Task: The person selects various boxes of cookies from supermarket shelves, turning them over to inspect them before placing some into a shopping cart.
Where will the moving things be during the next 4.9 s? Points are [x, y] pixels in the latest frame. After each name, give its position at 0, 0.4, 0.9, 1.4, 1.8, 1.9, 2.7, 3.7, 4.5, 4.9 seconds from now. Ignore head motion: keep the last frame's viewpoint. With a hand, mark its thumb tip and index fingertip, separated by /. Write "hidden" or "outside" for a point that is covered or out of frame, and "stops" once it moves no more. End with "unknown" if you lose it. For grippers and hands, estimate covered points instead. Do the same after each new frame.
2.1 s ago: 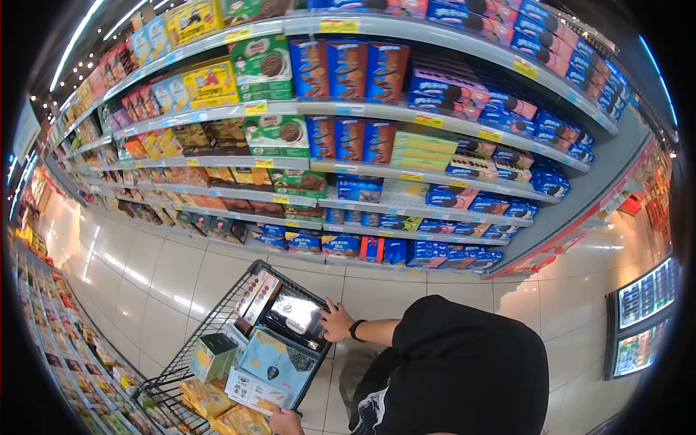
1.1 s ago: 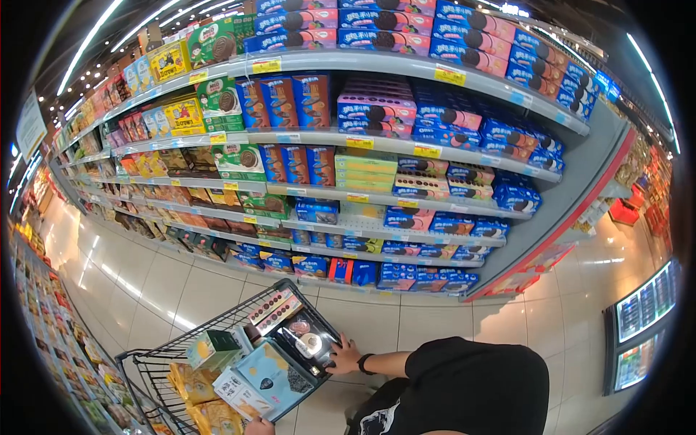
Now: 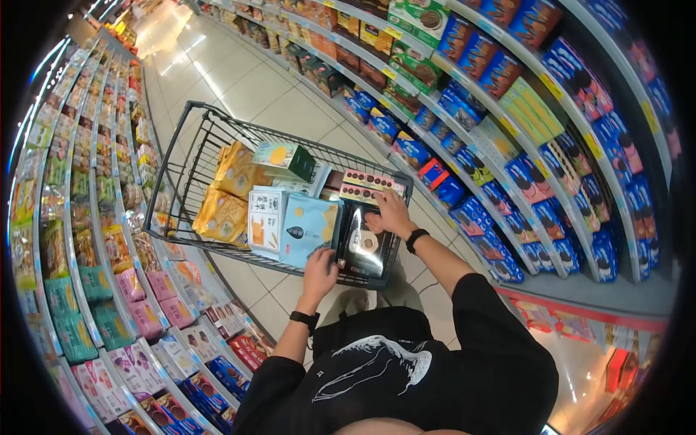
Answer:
blue, pink and green Oreo box: [372, 181] [361, 179] [353, 209] [379, 220] [419, 236] [441, 248] [559, 251] [541, 193] [559, 152] [563, 159]
blue, pink and green Oreo box: [365, 195] [357, 194] [354, 231] [365, 231] [387, 239] [413, 246] [554, 254] [530, 187] [538, 217] [564, 223]
left hand: [332, 264]/[332, 252] [350, 262]/[345, 251] [366, 244]/[347, 234] [359, 231]/[342, 221] [390, 239]/[385, 222] [415, 253]/[408, 227] [552, 256]/[548, 228] [530, 189]/[526, 174] [540, 218]/[532, 203] [561, 229]/[554, 212]
right hand: [376, 214]/[375, 193] [373, 207]/[363, 177] [373, 242]/[358, 202] [385, 229]/[369, 209] [424, 249]/[423, 231] [444, 257]/[446, 239] [567, 279]/[576, 241] [555, 207]/[563, 189] [574, 172]/[579, 159] [561, 237]/[565, 217]

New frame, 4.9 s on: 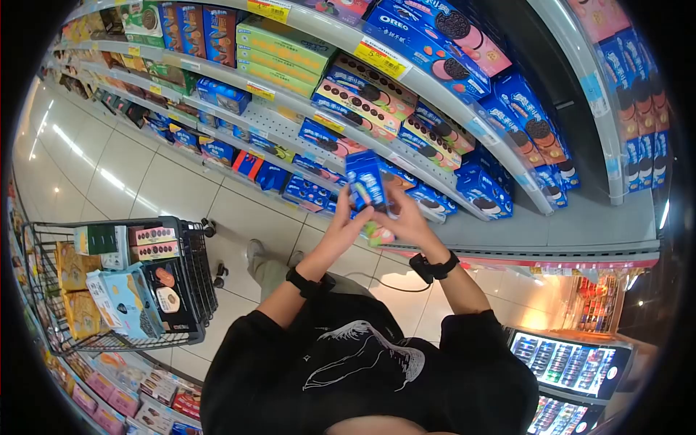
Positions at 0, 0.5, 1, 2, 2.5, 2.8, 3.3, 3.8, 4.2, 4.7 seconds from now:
blue, pink and green Oreo box: [370, 196] [432, 151] [426, 143] [429, 148] stops
blue, pink and green Oreo box: [155, 235] [155, 235] [155, 235] [155, 235] [155, 235] [155, 234] [159, 231] [117, 263] [197, 318] [384, 180]
blue, pink and green Oreo box: [158, 250] [158, 250] [158, 250] [158, 250] [158, 250] [158, 249] [159, 247] [119, 281] [191, 332] [318, 262]
left hand: [366, 207]/[352, 183] [368, 234]/[366, 211] [368, 236]/[366, 214] [298, 251]/[296, 235] [185, 320]/[182, 309] [164, 348]/[160, 338] [158, 352]/[157, 341] [159, 343]/[151, 327] [191, 334]/[188, 314] [319, 257]/[315, 246]
right hand: [372, 218]/[375, 184] [436, 168]/[442, 145] [427, 162]/[436, 138] [425, 170]/[428, 156] [192, 270]/[181, 255] [168, 254]/[157, 235] [165, 255]/[150, 223] [135, 293]/[110, 253] [196, 332]/[189, 292] [388, 205]/[398, 168]

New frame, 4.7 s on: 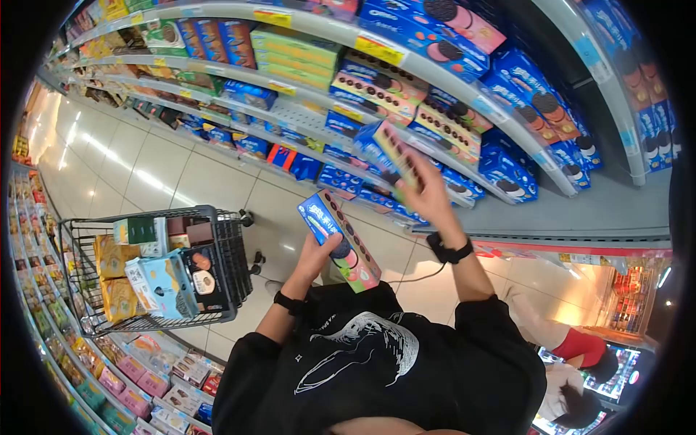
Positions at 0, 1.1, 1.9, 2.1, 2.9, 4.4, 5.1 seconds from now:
blue, pink and green Oreo box: [396, 161] [452, 116] [455, 117] [455, 117] [455, 117] hidden hidden
blue, pink and green Oreo box: [338, 240] [357, 185] [370, 173] [366, 168] [350, 173] [312, 133] hidden
left hand: [338, 235]/[336, 225] [361, 181]/[358, 169] [374, 190]/[375, 174] [371, 185]/[373, 169] [347, 182]/[346, 171] [304, 132]/[303, 122] unknown
right hand: [400, 184]/[407, 149] [459, 131]/[479, 110] [378, 195]/[383, 162] [376, 189]/[380, 156] [364, 201]/[369, 195] unknown

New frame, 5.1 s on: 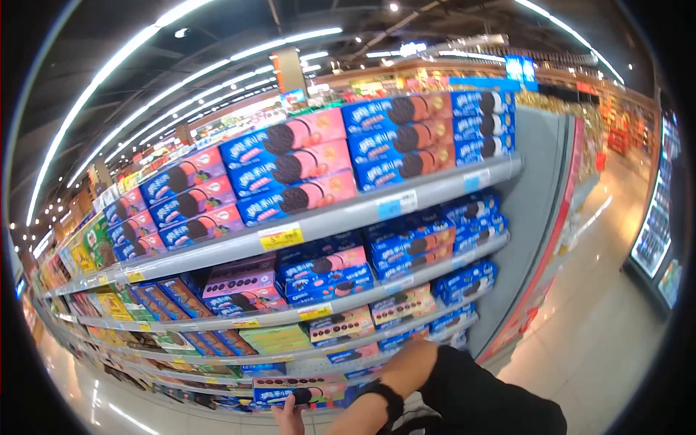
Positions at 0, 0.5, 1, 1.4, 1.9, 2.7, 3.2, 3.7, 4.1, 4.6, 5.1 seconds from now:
blue, pink and green Oreo box: hidden hidden [305, 398] [309, 403] [338, 386] [385, 364] [388, 368] [393, 358] [352, 345] [330, 323] [328, 323]

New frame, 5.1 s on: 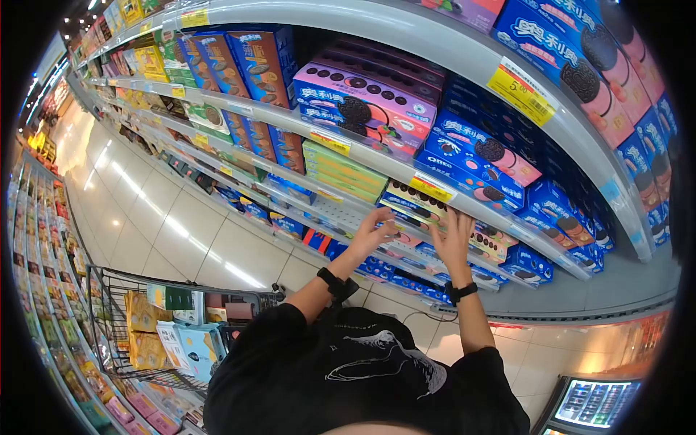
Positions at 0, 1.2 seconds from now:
blue, pink and green Oreo box: [422, 203] [411, 236]
left hand: [391, 222]/[389, 209] [276, 391]/[262, 385]
right hand: [434, 225]/[448, 204] [357, 345]/[358, 347]

